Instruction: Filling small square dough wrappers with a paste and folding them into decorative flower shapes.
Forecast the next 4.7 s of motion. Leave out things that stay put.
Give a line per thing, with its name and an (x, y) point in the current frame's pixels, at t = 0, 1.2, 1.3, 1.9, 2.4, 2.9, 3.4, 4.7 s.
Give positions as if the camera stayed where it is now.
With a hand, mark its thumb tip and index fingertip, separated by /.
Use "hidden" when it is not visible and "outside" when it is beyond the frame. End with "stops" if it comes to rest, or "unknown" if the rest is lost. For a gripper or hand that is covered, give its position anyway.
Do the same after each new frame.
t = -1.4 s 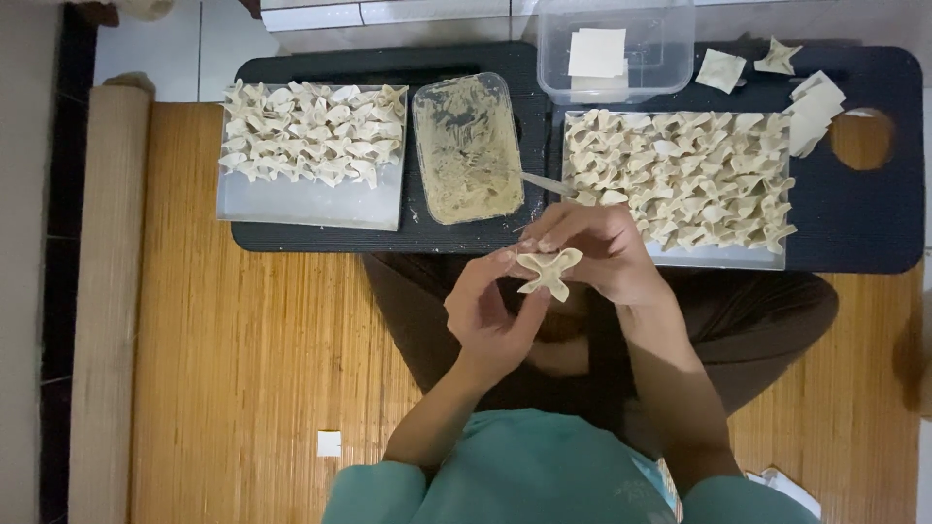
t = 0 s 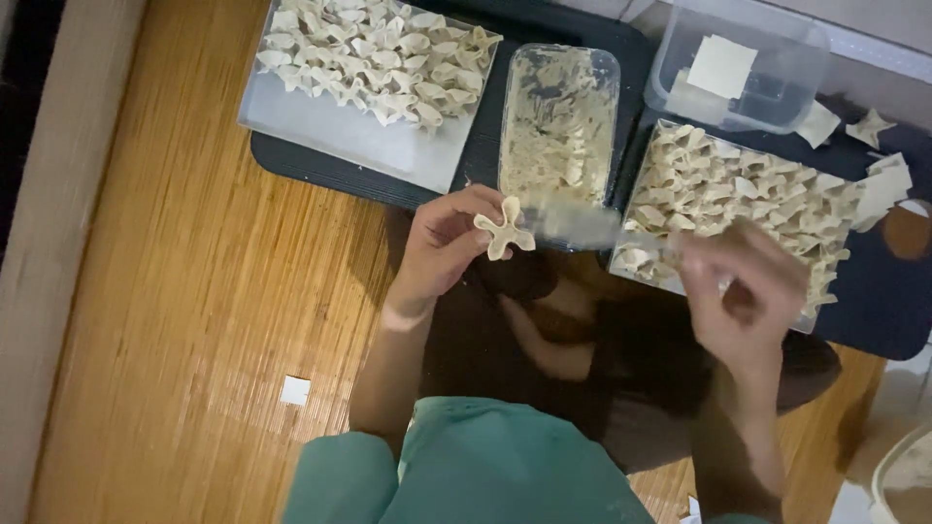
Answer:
flower-shaped dumpling: (504, 231) (518, 244) (519, 246) (522, 261) (528, 251) (529, 255) (529, 257) (509, 222)
metal fork: (629, 237) (634, 279) (630, 276) (641, 259) (644, 275) (647, 265) (644, 280) (607, 194)
left hand: (491, 232)/(501, 224) (505, 248)/(513, 238) (504, 248)/(512, 238) (512, 260)/(519, 250) (518, 253)/(521, 242) (517, 255)/(524, 245) (515, 257)/(526, 247) (514, 234)/(491, 231)
right hand: (685, 251)/(676, 247) (705, 289)/(691, 293) (693, 282)/(683, 293) (727, 270)/(712, 282) (720, 281)/(714, 285) (736, 283)/(726, 281) (749, 309)/(706, 286) (620, 213)/(606, 184)

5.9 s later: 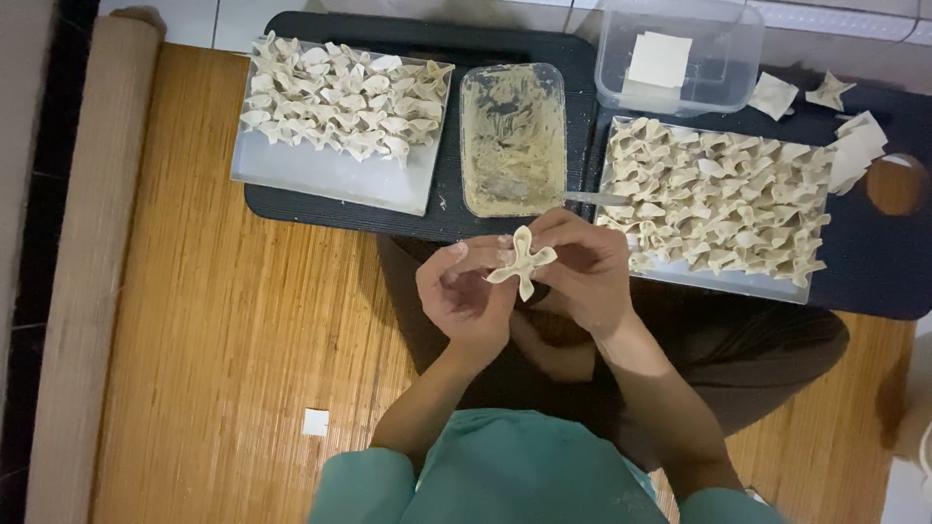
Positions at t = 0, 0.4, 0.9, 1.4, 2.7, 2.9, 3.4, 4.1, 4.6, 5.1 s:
flower-shaped dumpling: (523, 265) (525, 271) (530, 279) (531, 279) (517, 260) (517, 265) (505, 259) (403, 182) (414, 151) (411, 144)
left hand: (521, 263)/(460, 245) (531, 278)/(465, 251) (529, 279)/(481, 252) (528, 281)/(481, 255) (515, 263)/(466, 230) (512, 262)/(471, 237) (501, 258)/(460, 236) (388, 249)/(343, 232) (398, 257)/(387, 243) (397, 256)/(389, 241)
right hand: (523, 266)/(532, 253) (525, 270)/(530, 257) (530, 277)/(532, 269) (536, 274)/(534, 267) (515, 263)/(524, 245) (516, 261)/(523, 251) (504, 256)/(510, 243) (409, 180)/(401, 178) (425, 153)/(424, 150) (422, 141)/(420, 141)

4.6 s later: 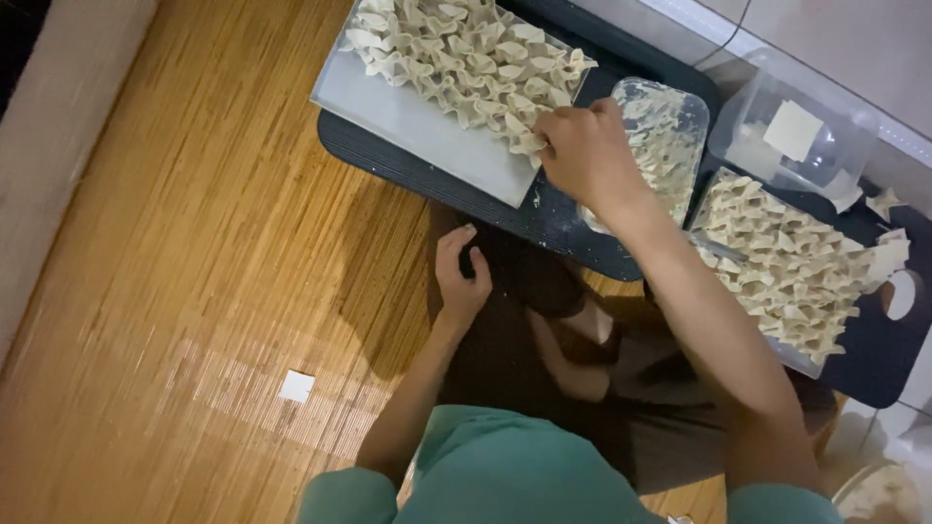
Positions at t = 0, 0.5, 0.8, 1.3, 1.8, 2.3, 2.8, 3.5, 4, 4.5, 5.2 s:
square dough wrapper: (792, 130) (792, 130) (792, 130) (792, 130) (792, 130) (792, 130) (792, 130) (792, 130) (792, 130) (784, 141) (856, 141)
left hand: (473, 246)/(473, 230) (471, 244)/(471, 228) (471, 244)/(472, 228) (472, 243)/(473, 228) (470, 243)/(476, 229) (496, 230)/(506, 210) (544, 197)/(523, 164) (529, 206)/(526, 178) (512, 272)/(514, 258) (544, 276)/(557, 268) (558, 281)/(568, 272)
right hand: (546, 150)/(544, 146) (549, 137)/(551, 138) (546, 141)/(549, 135) (558, 138)/(536, 122) (550, 152)/(546, 133) (553, 147)/(551, 142) (748, 216)/(743, 212) (815, 220)/(828, 217) (775, 147)/(799, 126) (777, 160)/(797, 127) (871, 146)/(882, 131)

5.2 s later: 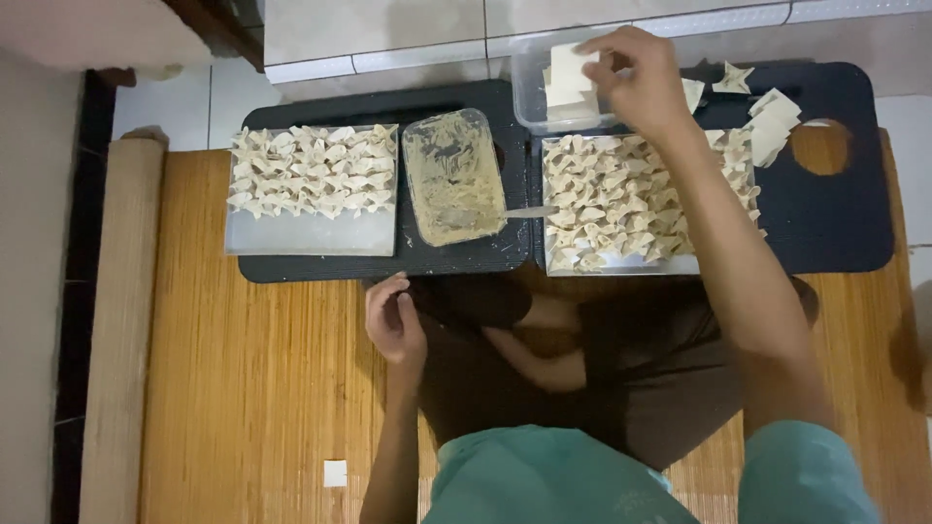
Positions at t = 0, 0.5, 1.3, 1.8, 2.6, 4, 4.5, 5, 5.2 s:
metal fork: (517, 214) (517, 214) (505, 217) (478, 149) (488, 145) (471, 140) (482, 145) (483, 139) (500, 150)
square dough wrapper: (574, 67) (454, 284) (406, 264) (401, 254) (405, 250) (398, 245) stops
left hand: (401, 294)/(404, 284) (454, 282)/(473, 260) (393, 264)/(399, 233) (383, 255)/(397, 224) (390, 250)/(396, 221) (383, 244)/(390, 214) stops
right hand: (585, 65)/(578, 51) (462, 275)/(444, 259) (517, 222)/(515, 224) (503, 131)/(509, 162) (497, 133)/(514, 147) (495, 123)/(501, 147) (492, 125)/(512, 145) (496, 137)/(516, 152) (498, 130)/(519, 139)

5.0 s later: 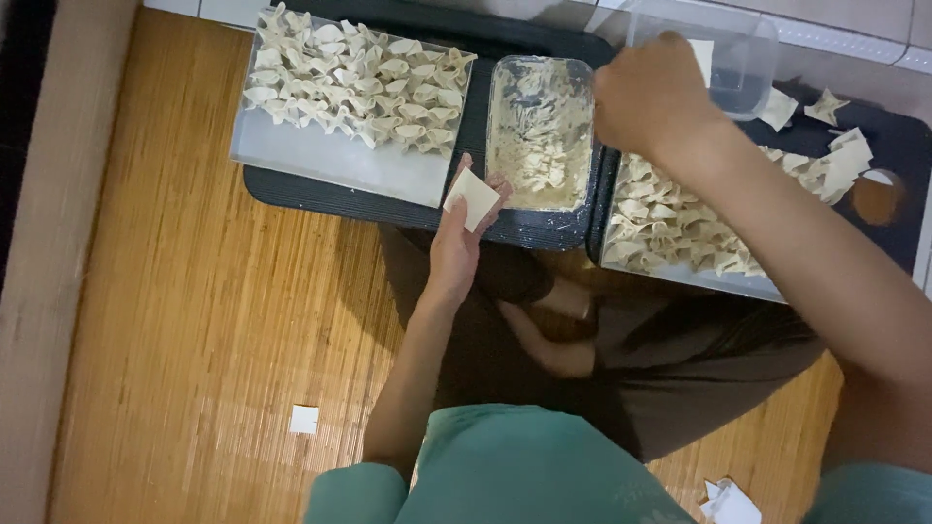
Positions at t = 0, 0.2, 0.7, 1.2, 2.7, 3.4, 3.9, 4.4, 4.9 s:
metal fork: (591, 100) (599, 118) (608, 115) (617, 103) (576, 228) (603, 210) (614, 204) (607, 220) (595, 239)
square dough wrapper: (470, 199) (471, 200) (472, 199) (472, 198) (491, 206) (499, 204) (510, 219) (501, 198) (497, 196)
left hand: (458, 194)/(466, 158) (459, 195)/(465, 159) (459, 194)/(465, 159) (457, 192)/(464, 156) (458, 199)/(489, 169) (477, 208)/(485, 161) (488, 208)/(508, 182) (478, 198)/(481, 159) (471, 200)/(475, 161)
right hand: (617, 103)/(635, 127) (618, 95)/(633, 112) (619, 100)/(629, 101) (644, 96)/(647, 89) (612, 231)/(589, 229) (642, 217)/(625, 212) (670, 207)/(647, 208) (649, 223)/(627, 222) (644, 265)/(618, 251)

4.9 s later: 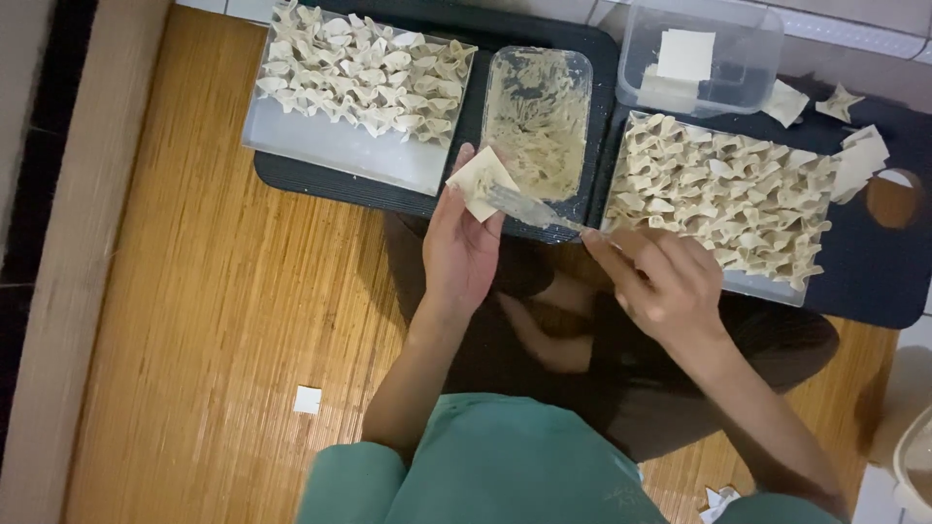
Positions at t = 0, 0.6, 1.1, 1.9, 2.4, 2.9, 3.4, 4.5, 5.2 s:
metal fork: (569, 224) (568, 228) (574, 220) (627, 167) (590, 124) (578, 118) (575, 108) (552, 90) (557, 95)
square dough wrapper: (482, 183) (477, 181) (472, 181) (460, 189) (456, 213) (464, 210) stops
left hand: (455, 185)/(463, 149) (453, 190)/(441, 147) (454, 190)/(447, 158) (440, 197)/(436, 176) (443, 219)/(435, 188) (451, 218)/(446, 185) (457, 214)/(453, 183) stops
right hand: (616, 251)/(592, 237) (598, 237)/(583, 227) (602, 225)/(591, 218) (649, 185)/(648, 172) (650, 134)/(629, 147) (597, 104)/(622, 129) (582, 101)/(588, 106) (580, 79)/(584, 99) (567, 90)/(565, 87)

